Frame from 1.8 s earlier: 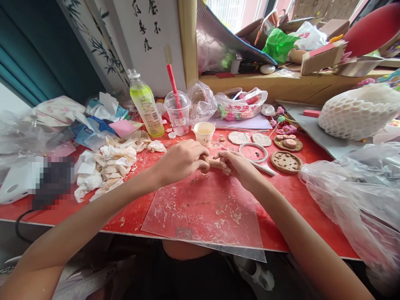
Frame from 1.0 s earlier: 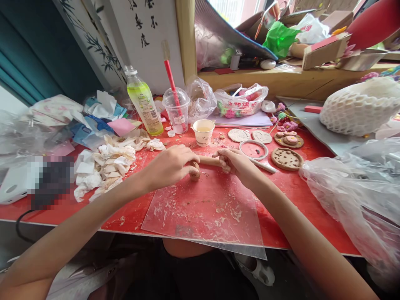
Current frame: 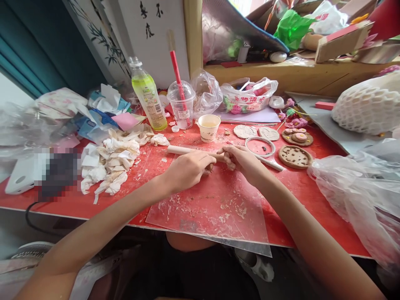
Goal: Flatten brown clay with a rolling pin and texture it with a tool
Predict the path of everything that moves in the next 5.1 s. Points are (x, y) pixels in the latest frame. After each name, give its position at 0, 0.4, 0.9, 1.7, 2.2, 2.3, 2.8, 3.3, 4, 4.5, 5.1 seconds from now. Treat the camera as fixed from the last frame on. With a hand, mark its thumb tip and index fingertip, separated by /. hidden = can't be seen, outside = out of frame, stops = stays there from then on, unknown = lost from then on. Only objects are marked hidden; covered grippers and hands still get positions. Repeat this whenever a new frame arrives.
brown clay lump: (206, 169) (206, 170) (199, 167) (209, 166) (183, 170) (187, 173) (194, 169) (207, 160) (201, 168) (209, 162) (209, 170)
left hand: (206, 169)/(213, 166) (207, 173)/(212, 167) (203, 167)/(206, 161) (202, 166)/(215, 164) (180, 171)/(188, 165) (180, 176)/(187, 173) (192, 171)/(198, 175) (206, 159)/(210, 163) (201, 161)/(208, 157) (210, 158)/(212, 154) (209, 168)/(206, 174)

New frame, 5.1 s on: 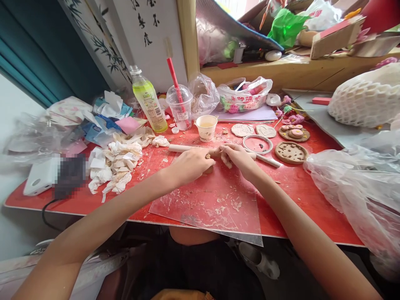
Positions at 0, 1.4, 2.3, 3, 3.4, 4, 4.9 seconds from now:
brown clay lump: (208, 167) (207, 166) (203, 171) (199, 169) (202, 175) (192, 160) (199, 169)
left hand: (207, 166)/(205, 171) (199, 168)/(210, 163) (193, 173)/(206, 169) (193, 175)/(205, 172) (199, 176)/(209, 175) (195, 163)/(198, 157) (201, 164)/(197, 170)

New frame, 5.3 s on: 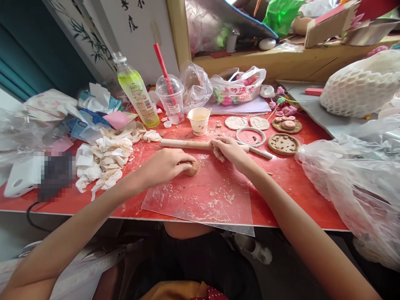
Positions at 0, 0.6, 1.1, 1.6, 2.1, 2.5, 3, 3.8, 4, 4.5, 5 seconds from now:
brown clay lump: (191, 167) (193, 161) (189, 164) (192, 164) (188, 160) (187, 160) (192, 168) (193, 170) (191, 169) (189, 167) (192, 169)
left hand: (193, 164)/(196, 164) (189, 163)/(196, 161) (189, 168)/(192, 157) (189, 168)/(193, 160) (189, 166)/(194, 162) (185, 162)/(189, 156) (200, 157)/(189, 163) (198, 166)/(191, 165) (193, 164)/(193, 159) (190, 158)/(186, 156) (197, 161)/(188, 163)

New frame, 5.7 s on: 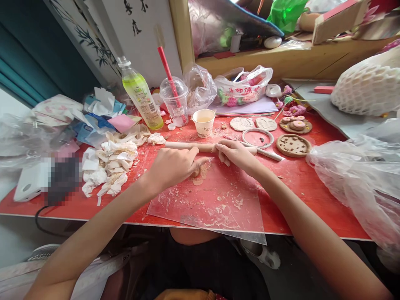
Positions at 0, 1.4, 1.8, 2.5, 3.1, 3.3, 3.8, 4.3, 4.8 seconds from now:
brown clay lump: (196, 170) (193, 165) (189, 154) (190, 159) (198, 166) (181, 157) (193, 166) stops
left hand: (205, 161)/(193, 155) (190, 164)/(203, 162) (187, 156)/(197, 151) (190, 161)/(199, 157) (194, 164)/(203, 162) (182, 158)/(186, 148) (181, 166)/(184, 149) (161, 185)/(170, 170) (164, 155)/(174, 153)
right hand: (217, 146)/(216, 154) (216, 149)/(214, 156) (216, 149)/(213, 156) (215, 148)/(213, 156) (215, 149)/(212, 156) (215, 150)/(214, 157) (214, 151)/(214, 158) stops

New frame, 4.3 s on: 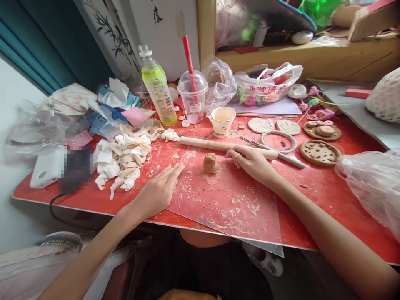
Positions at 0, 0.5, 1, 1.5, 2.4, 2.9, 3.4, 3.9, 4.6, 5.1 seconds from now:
brown clay lump: (210, 163) (210, 163) (210, 163) (210, 163) (210, 163) (210, 163) (210, 163) (206, 151) (205, 158) (211, 164)
clear plastic sheet: (221, 195) (221, 195) (223, 194) (225, 197) (229, 190) (225, 187) (229, 191) stops
left hand: (174, 183)/(184, 168) (178, 152)/(188, 151) (187, 145)/(199, 138) (189, 140)/(195, 140) (183, 228)/(188, 193) (175, 227)/(180, 203) (185, 202)/(186, 189) (207, 152)/(212, 147) (206, 154)/(210, 154) (211, 164)/(221, 153)
right hand: (232, 154)/(230, 161) (231, 154)/(229, 161) (231, 152)/(227, 159) (232, 153)/(228, 160) (245, 179)/(239, 169) (281, 241)/(263, 215) (283, 221)/(263, 202) (226, 144)/(219, 150) stops

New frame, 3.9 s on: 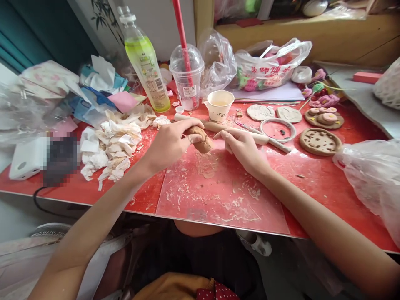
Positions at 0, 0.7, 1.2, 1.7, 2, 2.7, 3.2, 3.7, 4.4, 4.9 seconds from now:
brown clay lump: (199, 139) (199, 147) (205, 152) (220, 165) (222, 167) (204, 152) (203, 153) (205, 157) stops
left hand: (201, 139)/(206, 134) (200, 143)/(205, 142) (205, 153)/(216, 141) (219, 159)/(213, 162) (224, 161)/(218, 164) (202, 137)/(191, 148) (209, 136)/(202, 145) (213, 132)/(203, 140) (205, 134)/(216, 132) (202, 125)/(207, 129)

